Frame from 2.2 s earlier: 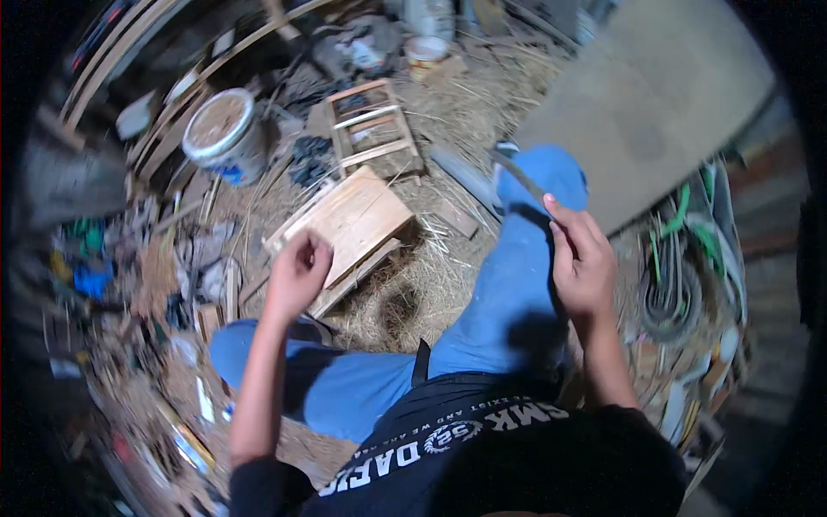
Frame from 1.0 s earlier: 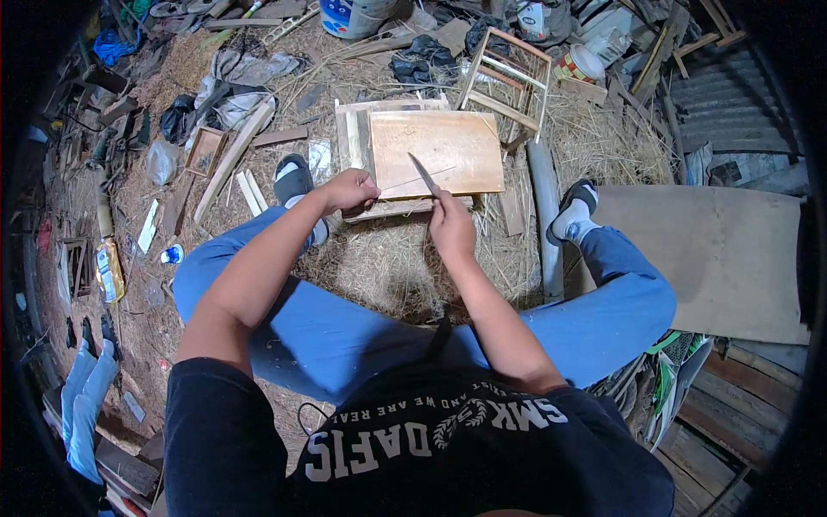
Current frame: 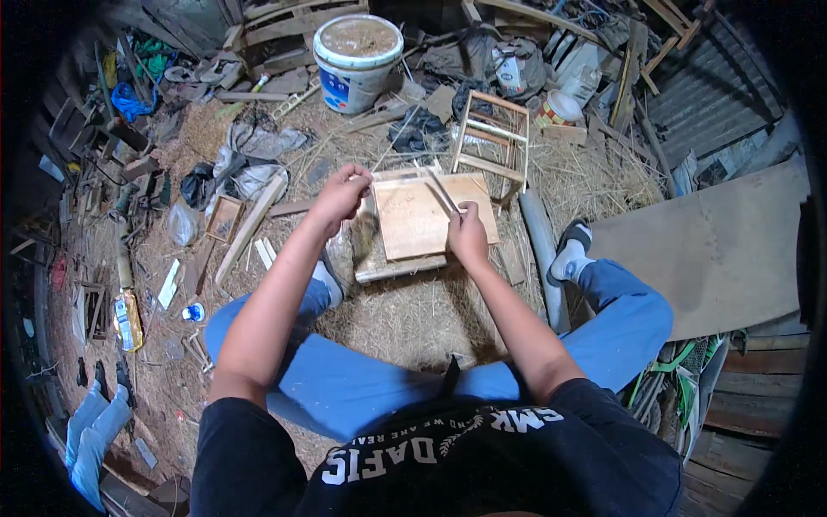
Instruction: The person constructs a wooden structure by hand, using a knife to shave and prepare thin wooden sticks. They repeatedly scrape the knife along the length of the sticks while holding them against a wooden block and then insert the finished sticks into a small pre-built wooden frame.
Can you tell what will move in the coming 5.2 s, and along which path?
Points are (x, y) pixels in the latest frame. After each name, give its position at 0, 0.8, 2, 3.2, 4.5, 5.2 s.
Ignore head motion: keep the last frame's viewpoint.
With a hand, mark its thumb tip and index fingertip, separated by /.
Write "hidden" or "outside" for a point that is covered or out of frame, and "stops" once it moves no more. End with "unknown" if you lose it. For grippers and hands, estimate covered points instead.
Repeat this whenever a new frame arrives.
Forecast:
knife with black handle: (447, 200) (557, 116) (556, 96) (566, 163) (596, 148) (535, 120)
thin wooden stick: (392, 143) (493, 151) (521, 116) hidden hidden (492, 157)
left hand: (371, 178)/(371, 179) (469, 178)/(462, 184) (508, 131)/(506, 137) (577, 169)/(574, 175) (547, 188)/(548, 193) (465, 181)/(458, 181)
right hand: (457, 211)/(466, 205) (529, 124)/(528, 126) (552, 121)/(546, 117) (583, 188)/(587, 174) (592, 156)/(588, 149) (518, 139)/(513, 143)

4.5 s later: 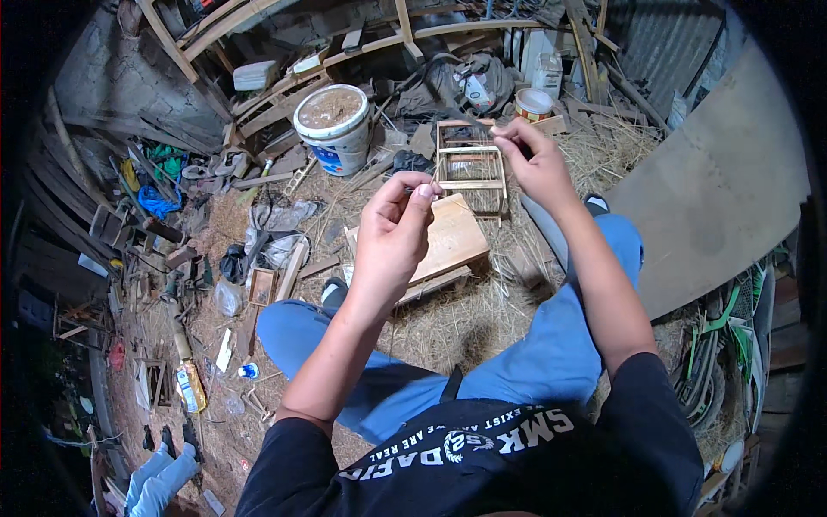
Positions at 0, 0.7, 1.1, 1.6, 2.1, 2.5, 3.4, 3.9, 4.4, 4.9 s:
knife with black handle: (494, 132) (441, 134) (453, 224) (410, 277) (407, 282) (405, 284) (411, 279) (422, 275) (426, 274) (472, 233)
thin wooden stick: hidden (419, 179) (425, 261) (417, 273) (416, 274) (417, 273) (416, 273) (418, 273) (415, 273) (410, 258)
left hand: (424, 188)/(434, 191) (404, 207)/(402, 208) (400, 281)/(397, 285) (397, 292)/(391, 298) (397, 290)/(389, 298) (397, 290)/(391, 297) (399, 291)/(393, 299) (398, 291)/(391, 300) (398, 292)/(390, 300) (393, 276)/(385, 284)
right hand: (493, 141)/(488, 137) (432, 156)/(434, 160) (448, 233)/(457, 237) (428, 286)/(420, 276) (421, 291)/(419, 284) (419, 292)/(416, 285) (424, 290)/(418, 283) (437, 287)/(433, 280) (448, 276)/(446, 269) (472, 247)/(476, 240)

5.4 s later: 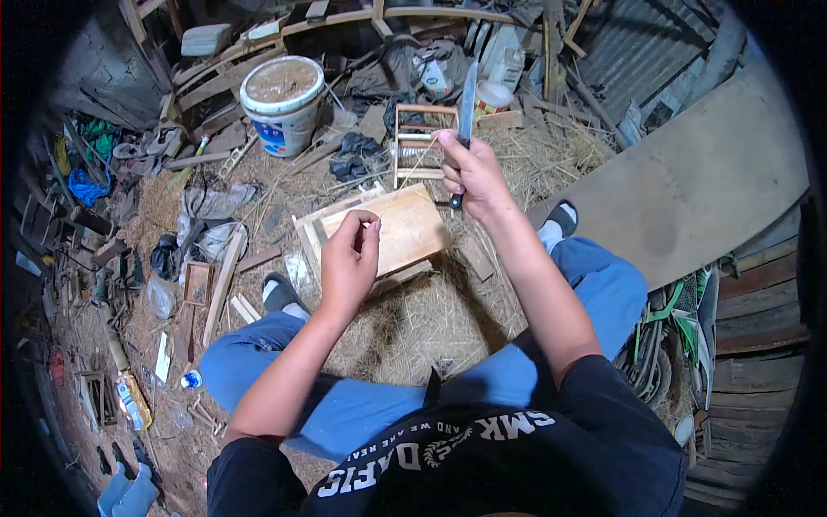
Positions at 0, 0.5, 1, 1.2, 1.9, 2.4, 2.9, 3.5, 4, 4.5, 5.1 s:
knife with black handle: (465, 132) (482, 109) (461, 115) (462, 118) (475, 149) (457, 162) (473, 143) (460, 152) (476, 126) (471, 139) (452, 167)
thin wooden stick: (402, 180) (421, 191) (380, 234) (380, 247) (394, 249) (387, 260) (389, 256) (387, 258) (393, 257) (388, 259) (375, 272)
left hand: (374, 226)/(372, 226) (417, 205)/(414, 204) (417, 181)/(417, 188) (422, 176)/(425, 180) (441, 157)/(443, 162) (444, 164)/(447, 158) (442, 160)/(446, 162) (430, 162)/(436, 160) (430, 158)/(434, 168) (430, 168)/(435, 180) (420, 183)/(423, 186)
right hand: (444, 136)/(439, 143) (456, 131)/(458, 138) (438, 142)/(436, 149) (443, 144)/(438, 150) (484, 154)/(482, 149) (466, 177)/(478, 164) (479, 157)/(489, 157) (473, 161)/(483, 157) (479, 146)/(489, 147) (472, 152)/(482, 153) (454, 174)/(469, 175)

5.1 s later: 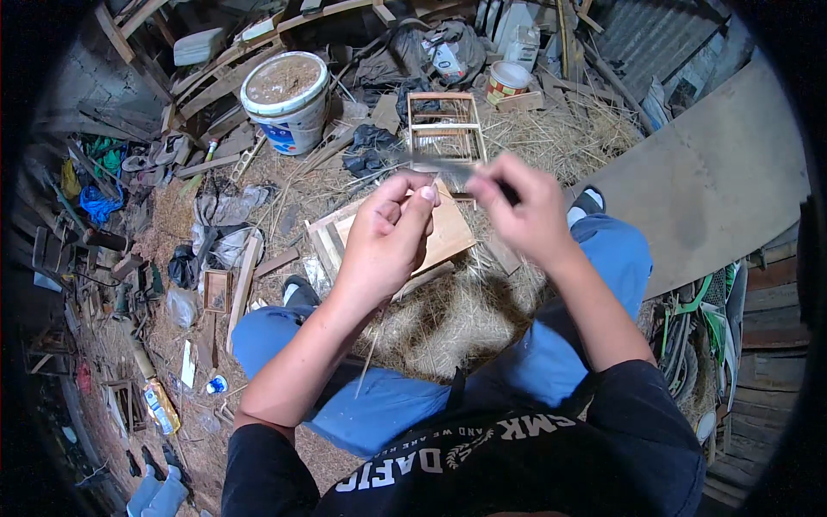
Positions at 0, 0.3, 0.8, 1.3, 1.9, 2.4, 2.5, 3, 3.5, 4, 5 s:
knife with black handle: (470, 172) (469, 144) (463, 161) (520, 169) (513, 169) (481, 185) (480, 187) (521, 158) (514, 161) (520, 163) (449, 230)
thin wooden stick: (386, 302) (405, 261) (433, 201) (450, 204) (347, 187) (319, 178) (321, 170) (460, 262) (457, 272) (451, 233) (403, 261)
left hand: (432, 198)/(437, 200) (418, 193)/(417, 198) (431, 214)/(425, 212) (423, 248)/(419, 235) (343, 180)/(368, 172) (328, 173)/(350, 165) (332, 169)/(353, 164) (462, 265)/(468, 280) (462, 270)/(468, 281) (436, 252)/(437, 264) (367, 284)/(363, 287)
right hand: (473, 180)/(491, 180) (470, 168)/(469, 174) (446, 192)/(446, 192) (493, 173)/(499, 178) (487, 177)/(492, 185) (458, 209)/(462, 213) (463, 206)/(465, 211) (494, 182)/(486, 178) (480, 187)/(482, 180) (488, 178)/(493, 173) (455, 240)/(457, 246)

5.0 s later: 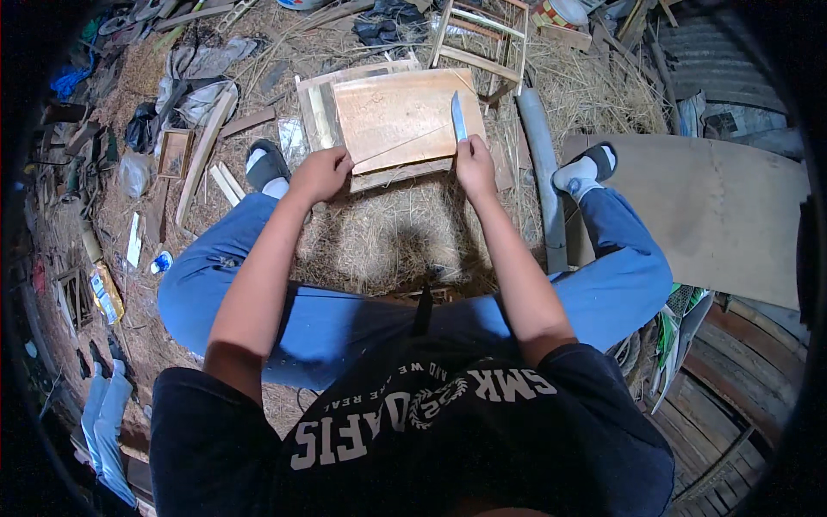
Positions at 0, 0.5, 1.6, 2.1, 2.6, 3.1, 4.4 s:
knife with black handle: (460, 127) (453, 137) (443, 140) (410, 150) (390, 159) (412, 144) (425, 140)
right hand: (463, 139)/(463, 146) (455, 148)/(455, 162) (437, 154)/(435, 170) (418, 160)/(419, 176) (401, 169)/(400, 182) (405, 165)/(401, 179) (424, 157)/(426, 174)

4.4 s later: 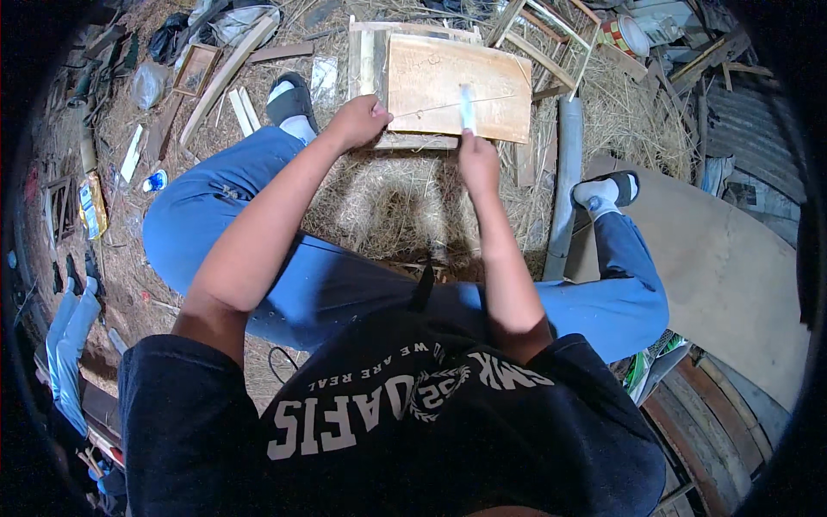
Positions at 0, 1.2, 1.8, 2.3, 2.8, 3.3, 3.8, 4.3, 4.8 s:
knife with black handle: (467, 116) (417, 128) (482, 116) (420, 129) (452, 118) (463, 117) (409, 129) (513, 121) (507, 126)
thin wooden stick: (451, 105) (451, 106) (448, 107) (447, 107) (447, 108) (448, 106) (454, 107) (442, 126) (447, 126)
right hand: (462, 132)/(458, 150) (436, 139)/(431, 159) (473, 129)/(466, 150) (434, 143)/(434, 164) (454, 136)/(449, 157) (458, 133)/(455, 152) (420, 144)/(421, 160) (504, 139)/(505, 140) (504, 140)/(495, 154)

